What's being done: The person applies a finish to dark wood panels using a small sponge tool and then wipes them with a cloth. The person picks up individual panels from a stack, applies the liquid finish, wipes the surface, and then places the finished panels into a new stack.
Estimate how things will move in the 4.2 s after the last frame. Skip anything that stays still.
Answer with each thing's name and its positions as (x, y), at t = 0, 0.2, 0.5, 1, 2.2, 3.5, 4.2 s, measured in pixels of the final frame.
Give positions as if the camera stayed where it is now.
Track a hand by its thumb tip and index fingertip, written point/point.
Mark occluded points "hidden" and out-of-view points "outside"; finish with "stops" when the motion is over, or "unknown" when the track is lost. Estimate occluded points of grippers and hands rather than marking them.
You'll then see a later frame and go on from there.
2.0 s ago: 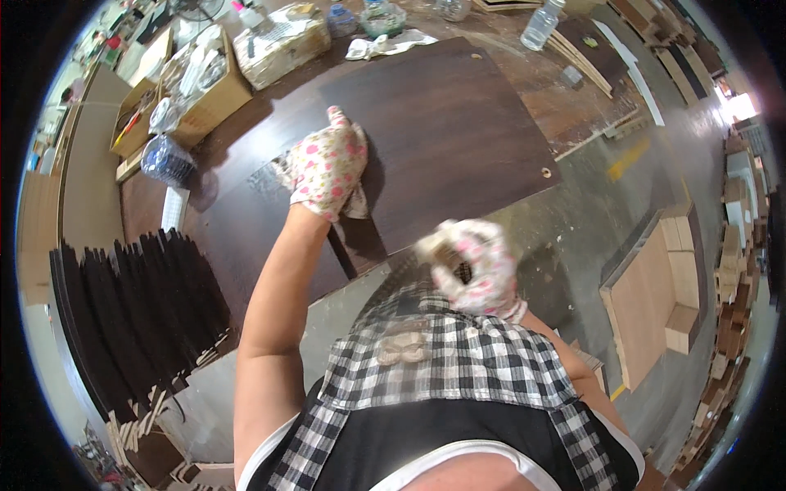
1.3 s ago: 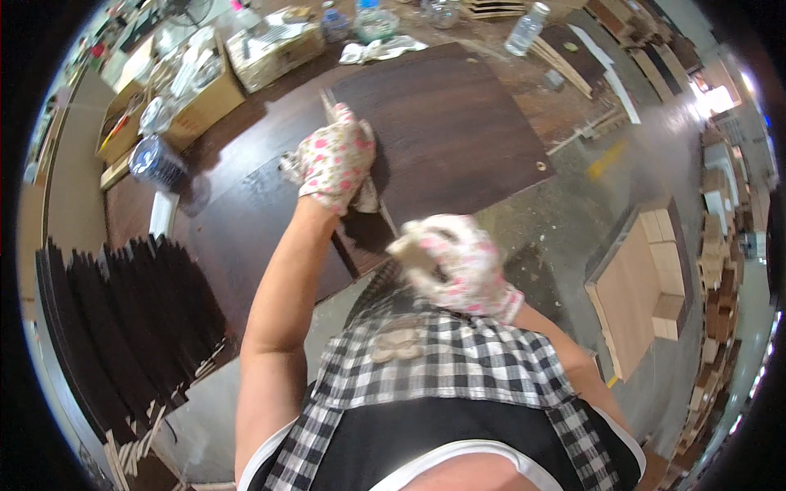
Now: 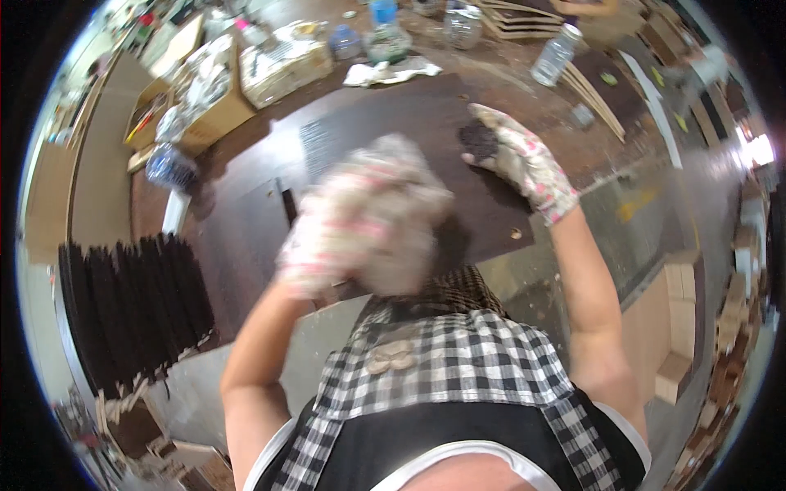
small sponge block with dark pad: (480, 141) (497, 143) (528, 136) (498, 151) (521, 170) (346, 278) (462, 68)
stained white cloth: (395, 215) (396, 217) (297, 277) (332, 291) (334, 267) (306, 364) (345, 297)
dark wood panel: (411, 172) (411, 172) (411, 172) (389, 190) (396, 188) (252, 252) (252, 252)
left hand: (385, 222)/(393, 184) (453, 278)/(466, 256) (280, 238)/(292, 240) (338, 254)/(346, 245) (339, 215)/(345, 229) (291, 330)/(305, 338) (336, 250)/(327, 220)
right hand: (502, 128)/(476, 112) (511, 131)/(489, 113) (536, 135)/(532, 107) (501, 150)/(497, 116) (529, 173)/(530, 147) (360, 282)/(334, 269) (466, 67)/(457, 58)

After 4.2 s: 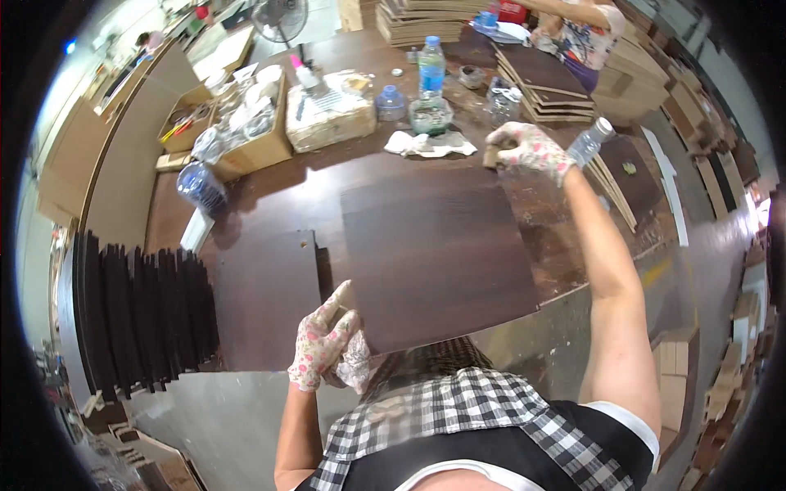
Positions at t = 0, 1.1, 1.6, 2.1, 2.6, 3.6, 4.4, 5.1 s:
small sponge block with dark pad: (495, 157) (365, 351) (409, 342) (582, 297) (579, 284) (614, 183) (496, 300) (400, 348)
stained white cloth: (352, 360) (321, 388) (281, 384) (403, 252) (467, 269) (282, 270) (349, 311) (358, 311)
dark wood panel: (436, 258) (436, 258) (436, 258) (436, 258) (436, 258) (357, 270) (421, 260) (435, 252)
left hand: (351, 316)/(346, 285) (314, 344)/(328, 342) (230, 319)/(253, 316) (385, 226)/(385, 185) (446, 304)/(460, 276) (235, 240)/(256, 205) (351, 269)/(332, 239) (364, 264)/(340, 228)
right hand: (499, 158)/(491, 145) (367, 368)/(369, 337) (411, 352)/(420, 323) (579, 304)/(597, 288) (578, 292)/(592, 274) (691, 210)/(645, 74) (502, 309)/(509, 282) (409, 360)/(402, 342)

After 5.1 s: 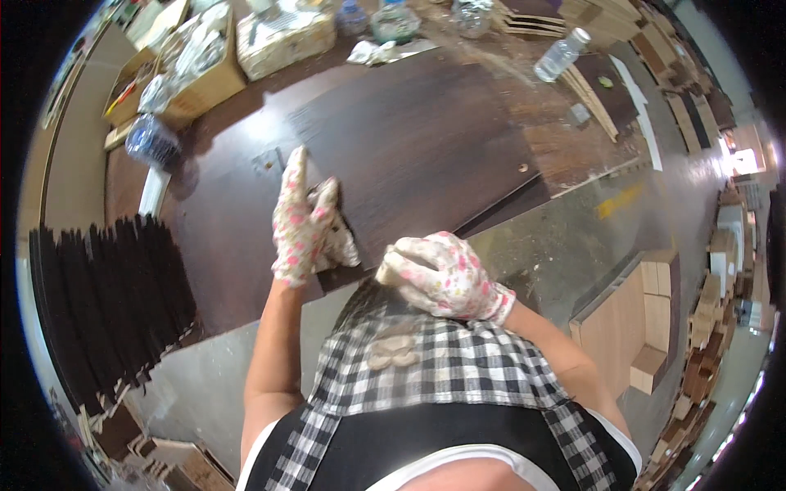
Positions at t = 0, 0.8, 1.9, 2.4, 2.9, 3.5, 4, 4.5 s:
small sponge block with dark pad: (393, 269) (527, 147) (292, 120) (474, 207) (562, 187) (526, 133) (475, 152) (419, 139)
stained white cloth: (335, 239) (323, 253) (262, 267) (254, 209) (476, 116) (390, 244) (292, 272) (293, 347)
dark wood panel: (411, 160) (414, 159) (416, 163) (416, 163) (416, 163) (416, 163) (365, 192) (246, 256)
left hand: (333, 184)/(301, 150) (314, 205)/(295, 164) (199, 262)/(213, 236) (188, 191)/(204, 162) (480, 128)/(483, 110) (356, 221)/(360, 215) (309, 252)/(303, 229) (265, 322)/(276, 329)
right hand: (405, 282)/(395, 261) (534, 156)/(531, 130) (294, 125)/(288, 109) (489, 216)/(474, 182) (575, 195)/(576, 173) (539, 139)/(535, 113) (488, 151)/(479, 122) (439, 130)/(419, 104)

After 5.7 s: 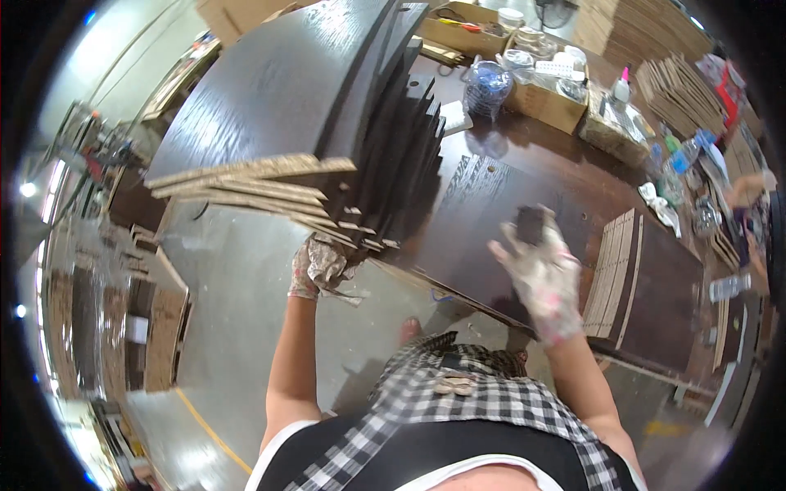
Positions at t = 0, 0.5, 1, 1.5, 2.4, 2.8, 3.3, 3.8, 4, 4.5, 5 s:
small sponge block with dark pad: (531, 226) (455, 186) (452, 186) (459, 145) (465, 101) (593, 241) (564, 254) (542, 244) (574, 192) (552, 194) (544, 201)
stained white cloth: (332, 266) (325, 275) (327, 252) (328, 230) (355, 143) (353, 182) (406, 243) (375, 253) (381, 253) stops
dark wood panel: (497, 233) (497, 233) (497, 233) (497, 233) (497, 233) (497, 233) (502, 237) (475, 235) stops
tall staggered stack of dark wood panels: (313, 135) (336, 118) (322, 124) (350, 76) (381, 33) (382, 51) stops
left hand: (351, 252)/(346, 238) (338, 237)/(336, 224) (327, 238)/(324, 227) (345, 190)/(345, 180) (357, 126)/(361, 122) (375, 157)/(389, 159) (439, 213)/(438, 207) (405, 220)/(403, 215) (410, 219)/(410, 212) stops
right hand: (554, 223)/(539, 206) (453, 188)/(457, 177) (453, 187)/(451, 176) (459, 145)/(457, 135) (464, 96)/(467, 91) (607, 243)/(611, 236) (576, 259)/(585, 244) (554, 247)/(564, 233) (578, 195)/(587, 182) (559, 199)/(560, 183) (548, 211)/(550, 190)

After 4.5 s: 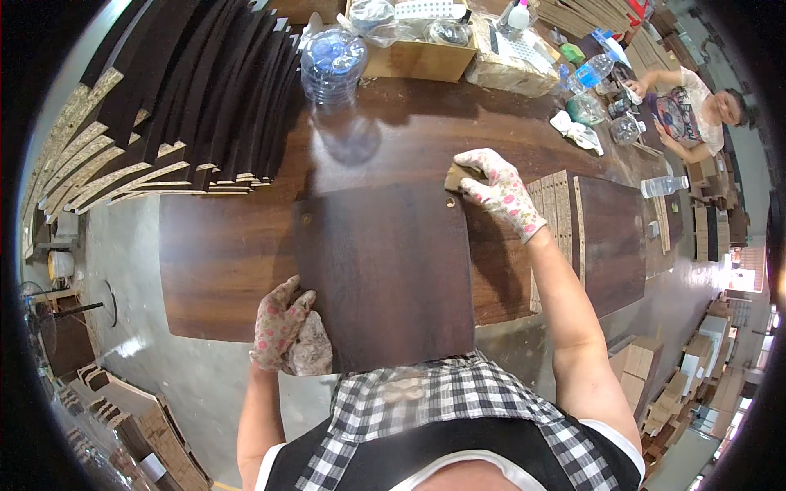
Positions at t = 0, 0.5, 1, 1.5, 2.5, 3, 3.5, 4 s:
small sponge block with dark pad: (457, 179) (451, 197) (575, 213) (665, 243) (653, 235) (588, 173) (642, 187) (636, 193)
stained white cloth: (309, 346) (308, 343) (267, 356) (623, 245) (596, 251) (596, 263) (599, 263) (597, 215)
left hand: (310, 296)/(302, 279) (310, 293)/(304, 276) (239, 289)/(240, 262) (624, 223)/(624, 203) (593, 277)/(598, 264) (589, 306)/(602, 287) (594, 292)/(603, 277) (592, 227)/(601, 218)
right hand: (467, 183)/(462, 161) (459, 205)/(455, 181) (585, 223)/(588, 196) (675, 249)/(672, 237) (657, 241)/(661, 225) (593, 178)/(590, 157) (647, 191)/(645, 179) (639, 198)/(641, 184)

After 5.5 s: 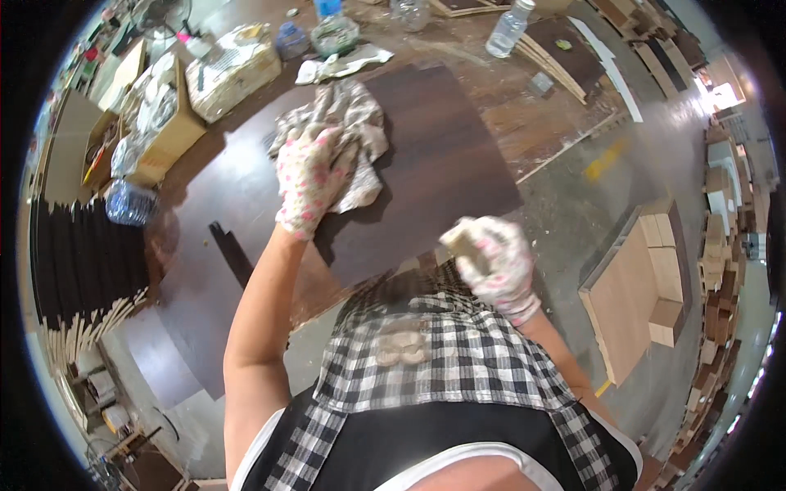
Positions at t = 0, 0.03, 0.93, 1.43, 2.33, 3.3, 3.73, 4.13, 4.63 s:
small sponge block with dark pad: (461, 243) (462, 238) (499, 120) (532, 11) (436, 69) (415, 59) (481, 148) (511, 204) (369, 286)
stained white cloth: (340, 141) (340, 140) (301, 212) (331, 208) (280, 243) (271, 209) (289, 237) (289, 251) (295, 243)
dark wood panel: (399, 172) (399, 172) (399, 172) (422, 125) (369, 178) (373, 171) (375, 170) (375, 178) (375, 178)
left hand: (349, 149)/(343, 133) (348, 149)/(342, 133) (292, 202)/(285, 195) (326, 188)/(311, 160) (286, 216)/(270, 193) (291, 214)/(278, 194) (280, 212)/(275, 192) (281, 205)/(277, 186) (295, 197)/(288, 179)
right hand: (490, 240)/(489, 219) (479, 246)/(472, 227) (513, 121)/(509, 101) (569, 9)/outside (447, 73)/(442, 51) (421, 60)/(414, 47) (496, 159)/(485, 136) (509, 216)/(524, 183) (378, 295)/(364, 273)

